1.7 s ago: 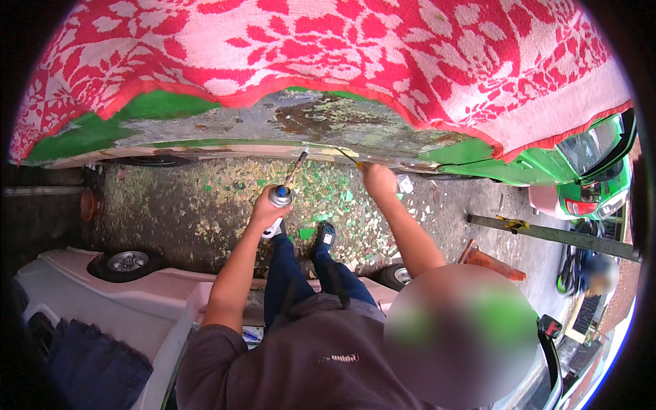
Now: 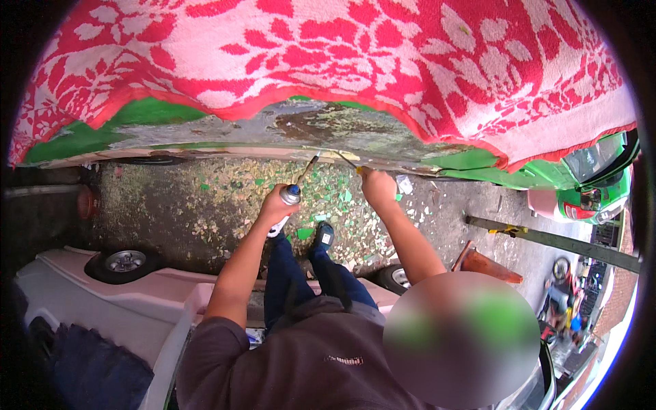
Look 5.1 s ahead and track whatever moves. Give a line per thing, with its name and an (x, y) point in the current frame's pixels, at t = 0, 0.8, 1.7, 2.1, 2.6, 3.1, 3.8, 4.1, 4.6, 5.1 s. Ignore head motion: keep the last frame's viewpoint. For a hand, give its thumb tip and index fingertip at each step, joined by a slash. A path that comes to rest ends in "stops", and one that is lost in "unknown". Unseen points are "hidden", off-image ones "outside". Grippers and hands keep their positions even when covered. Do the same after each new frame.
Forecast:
yellow-handled scraper: (357, 167) (356, 164) (365, 164) (367, 164) (360, 169) (356, 169) (352, 173) (347, 169) stops
right hand: (369, 176)/(365, 175) (369, 174)/(365, 171) (375, 171)/(371, 170) (378, 170)/(376, 170) (369, 175)/(367, 171) (364, 174)/(364, 170) (359, 181)/(362, 176) (355, 179)/(358, 175) (352, 175)/(351, 172) (351, 170)/(350, 167)

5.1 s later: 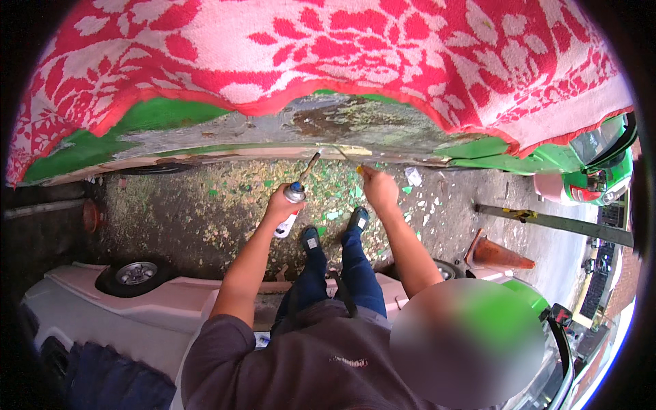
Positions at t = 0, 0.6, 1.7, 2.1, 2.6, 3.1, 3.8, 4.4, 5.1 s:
yellow-handled scraper: (358, 167) (360, 165) (356, 163) (371, 168) (380, 177) (380, 184) (381, 186) (361, 167) (353, 162)
right hand: (366, 170)/(365, 166) (365, 172)/(365, 169) (366, 171)/(364, 167) (379, 172)/(379, 169) (384, 192)/(391, 185) (380, 197)/(388, 193) (382, 200)/(389, 194) (366, 180)/(366, 166) (359, 169)/(359, 165)

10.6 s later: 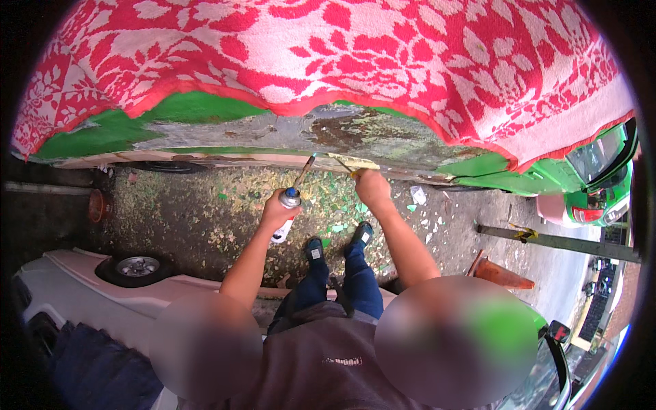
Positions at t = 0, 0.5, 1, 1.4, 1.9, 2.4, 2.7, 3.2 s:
butane canister blowtorch: (289, 199) (293, 201) (293, 204) (291, 201) (283, 200) (277, 203) stops
left hand: (301, 210)/(289, 193) (304, 209)/(292, 193) (305, 212)/(293, 195) (302, 210)/(289, 193) (295, 208)/(282, 194) (290, 213)/(276, 196) stops

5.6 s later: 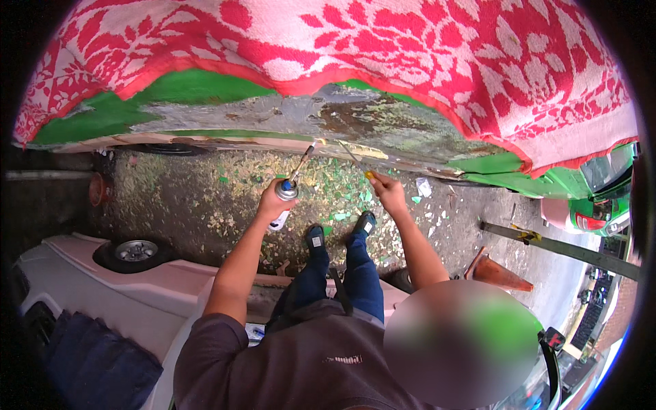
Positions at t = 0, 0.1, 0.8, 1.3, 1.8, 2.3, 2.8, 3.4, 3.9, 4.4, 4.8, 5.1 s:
butane canister blowtorch: (286, 191) (285, 193) (281, 197) (287, 196) (285, 194) (302, 187) (308, 184) (286, 200) (283, 198) (286, 195) (284, 194) (289, 200)
yellow-handled scraper: (366, 172) (367, 171) (365, 172) (367, 162) (366, 163) (378, 169) (381, 179) (366, 163) (370, 162) (367, 164) (374, 166) (368, 165)
left hand: (299, 203)/(286, 182) (298, 203)/(285, 181) (292, 208)/(280, 190) (297, 208)/(286, 189) (296, 206)/(285, 187) (312, 197)/(302, 179) (320, 194)/(307, 177) (299, 208)/(285, 190) (295, 209)/(281, 189) (298, 206)/(285, 187) (294, 203)/(283, 184) (301, 211)/(289, 190)
right hand: (374, 181)/(375, 175) (374, 178)/(375, 172) (371, 181)/(374, 172) (371, 167)/(373, 162) (372, 169)/(375, 163) (382, 175)/(386, 169) (386, 187)/(388, 181) (371, 171)/(373, 164) (374, 168)/(377, 163) (375, 171)/(377, 167) (379, 172)/(381, 167) (372, 172)/(375, 168)

